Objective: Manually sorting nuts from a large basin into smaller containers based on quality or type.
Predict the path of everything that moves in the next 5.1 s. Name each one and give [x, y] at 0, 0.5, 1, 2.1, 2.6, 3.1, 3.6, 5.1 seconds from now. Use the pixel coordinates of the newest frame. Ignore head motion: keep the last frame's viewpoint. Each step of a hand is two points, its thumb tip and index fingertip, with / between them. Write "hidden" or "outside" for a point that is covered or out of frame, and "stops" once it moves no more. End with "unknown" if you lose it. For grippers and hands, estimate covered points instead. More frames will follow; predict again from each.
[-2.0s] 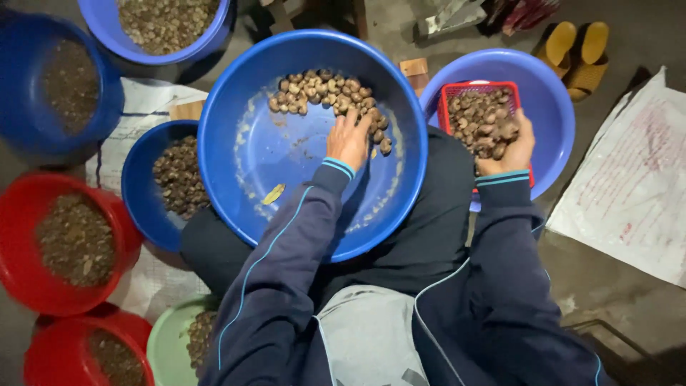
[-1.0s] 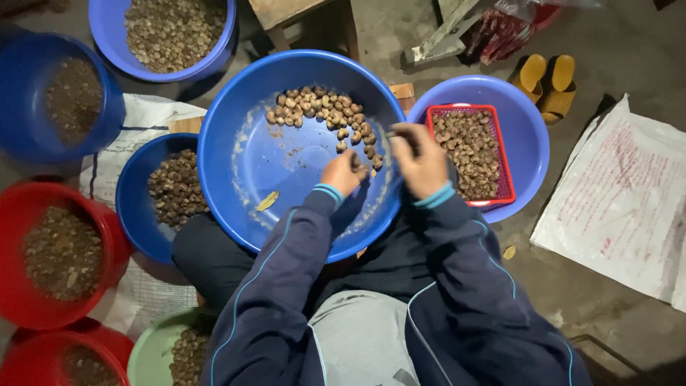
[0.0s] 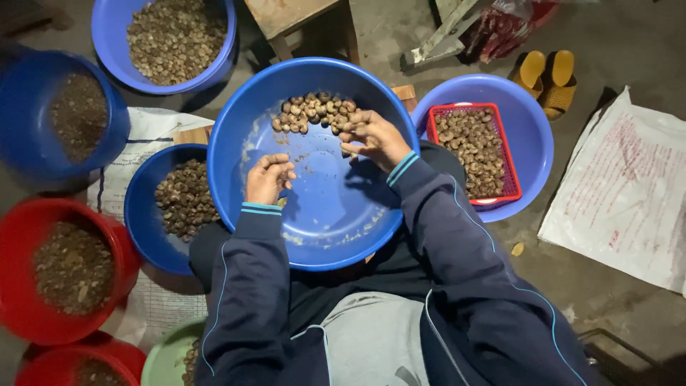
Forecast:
handful of cashew nuts: [354, 135] hidden hidden hidden [371, 151] hidden hidden [362, 133]
left hand: [284, 165]/[284, 159] [295, 165]/[297, 160] [347, 165]/[347, 157] [345, 161]/[339, 162] [297, 146]/[296, 144] [355, 171]/[350, 165] [332, 169]/[328, 170] [333, 157]/[332, 158]
right hand: [356, 130]/[354, 118] [371, 149]/[373, 141] [368, 170]/[368, 169] [375, 167]/[376, 164] [364, 127]/[356, 142] [363, 139]/[369, 138] [375, 157]/[379, 155] [365, 114]/[355, 121]

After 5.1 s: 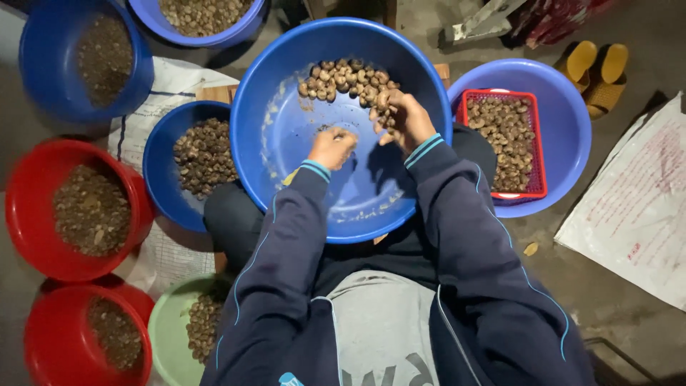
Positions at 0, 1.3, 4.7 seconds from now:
handful of cashew nuts: [387, 116] [336, 155] hidden
left hand: [353, 139]/[351, 140] [320, 122]/[317, 123] [313, 113]/[314, 87]
right hand: [393, 96]/[381, 102] [332, 139]/[334, 148] unknown

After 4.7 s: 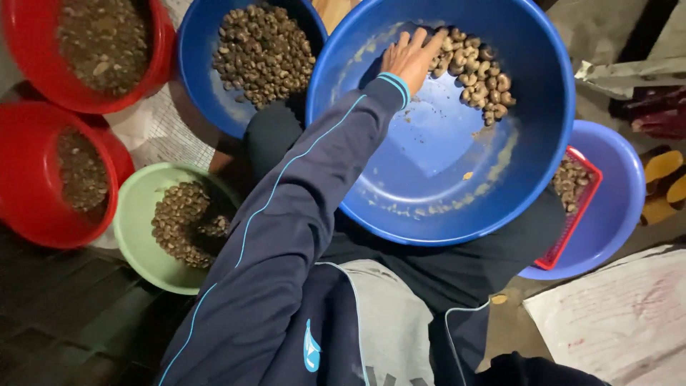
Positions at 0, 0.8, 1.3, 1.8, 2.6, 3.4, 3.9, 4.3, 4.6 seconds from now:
handful of cashew nuts: hidden hidden [424, 62] [420, 63] hidden [412, 72] [424, 50] [407, 75] [391, 97]
left hand: [419, 58]/[442, 31] [423, 40]/[428, 52] [424, 69]/[421, 56] [429, 39]/[432, 40] [415, 86]/[408, 68] [423, 46]/[419, 60] [427, 58]/[428, 45] [427, 73]/[421, 61] [410, 76]/[405, 78]

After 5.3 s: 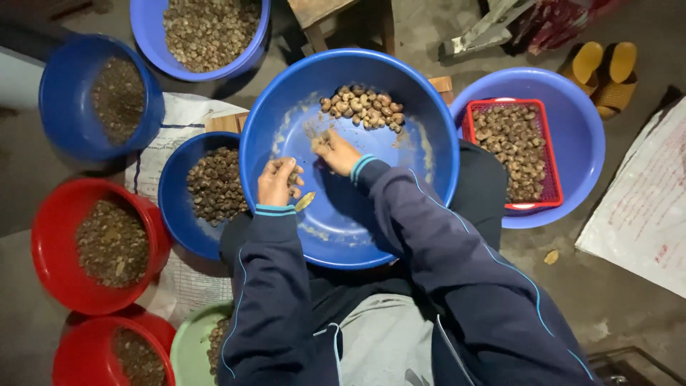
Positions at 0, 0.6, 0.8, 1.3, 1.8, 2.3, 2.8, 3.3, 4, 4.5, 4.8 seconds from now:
handful of cashew nuts: [292, 180] [332, 178] [346, 181] [543, 158] [518, 174] hidden hidden hidden hidden hidden hidden
left hand: [290, 159]/[289, 163] [338, 174]/[338, 164] [334, 172]/[329, 160] [351, 125]/[337, 102] [356, 176]/[365, 157] [324, 173]/[326, 167] [316, 182]/[314, 172] [320, 176]/[313, 172] [327, 176]/[320, 166] [326, 173]/[321, 167] [308, 152]/[315, 155]
right hand: [309, 148]/[317, 147] [340, 148]/[331, 160] [348, 146]/[339, 160] [578, 133]/[557, 134] [529, 162]/[520, 159] [465, 137]/[463, 125] [378, 175]/[369, 158] [352, 160]/[347, 160] [337, 188]/[340, 177] [342, 180]/[346, 166] [342, 183]/[350, 169]

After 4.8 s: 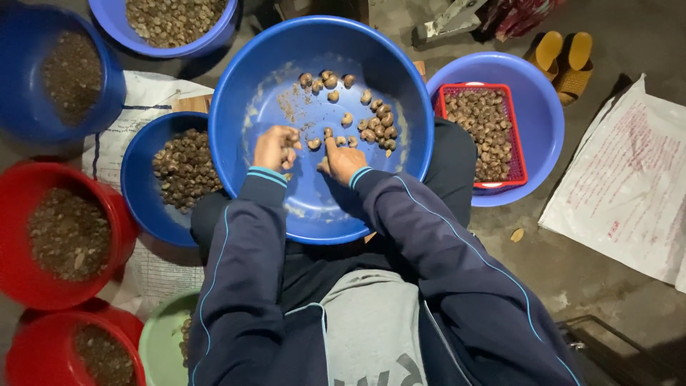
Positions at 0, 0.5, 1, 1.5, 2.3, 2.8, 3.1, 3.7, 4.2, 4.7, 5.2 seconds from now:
handful of cashew nuts: hidden [360, 128] [359, 126] [359, 124] [357, 122] [356, 121] [329, 102] [318, 142] [328, 157] [481, 115] [504, 161]
left hand: [287, 129]/[294, 133] [299, 135]/[301, 127] [320, 153]/[310, 145] [300, 131]/[302, 132] [303, 116]/[309, 120] [313, 108]/[306, 95] [301, 101]/[299, 106] [266, 122]/[271, 125] [327, 144]/[333, 133] [354, 155]/[356, 142] [362, 163]/[360, 150]
right hand: [322, 162]/[331, 148] [359, 105]/[355, 107] [340, 151]/[351, 120] [359, 103]/[350, 113] [331, 151]/[341, 141] [345, 99]/[347, 100] [329, 104]/[332, 96] [308, 124]/[307, 124] [337, 119]/[321, 127] [506, 88]/[490, 88] [522, 150]/[511, 153]

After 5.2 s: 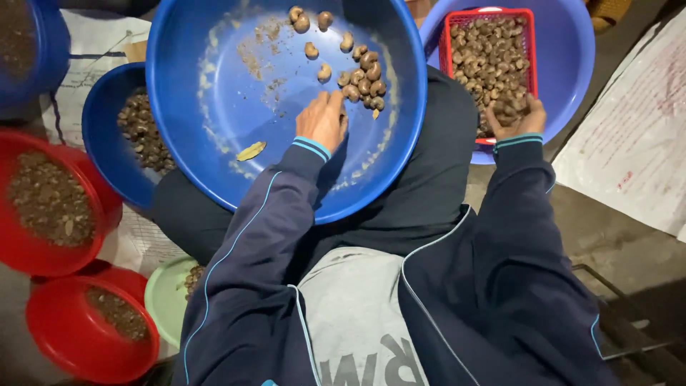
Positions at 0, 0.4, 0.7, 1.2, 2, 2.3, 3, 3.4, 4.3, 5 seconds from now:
handful of cashew nuts: hidden hidden hidden hidden [363, 68] [350, 80] [345, 55] [338, 28] [346, 56] [331, 61]
left hand: [341, 118]/[336, 102] [324, 101]/[327, 101] [278, 70]/[285, 78] [342, 86]/[336, 77] [283, 50]/[299, 63] [323, 66]/[315, 54] [320, 76]/[308, 70] [291, 74]/[295, 80] [311, 37]/[301, 33] [305, 53]/[303, 40]
right hand: [532, 94]/[519, 98] [544, 56]/[544, 47] [346, 85]/[347, 69] [362, 93]/[358, 79] [363, 52]/[373, 68] [347, 91]/[356, 49] [341, 15]/[341, 35] [325, 33]/[333, 16] [336, 13]/[335, 35] [325, 66]/[336, 51]

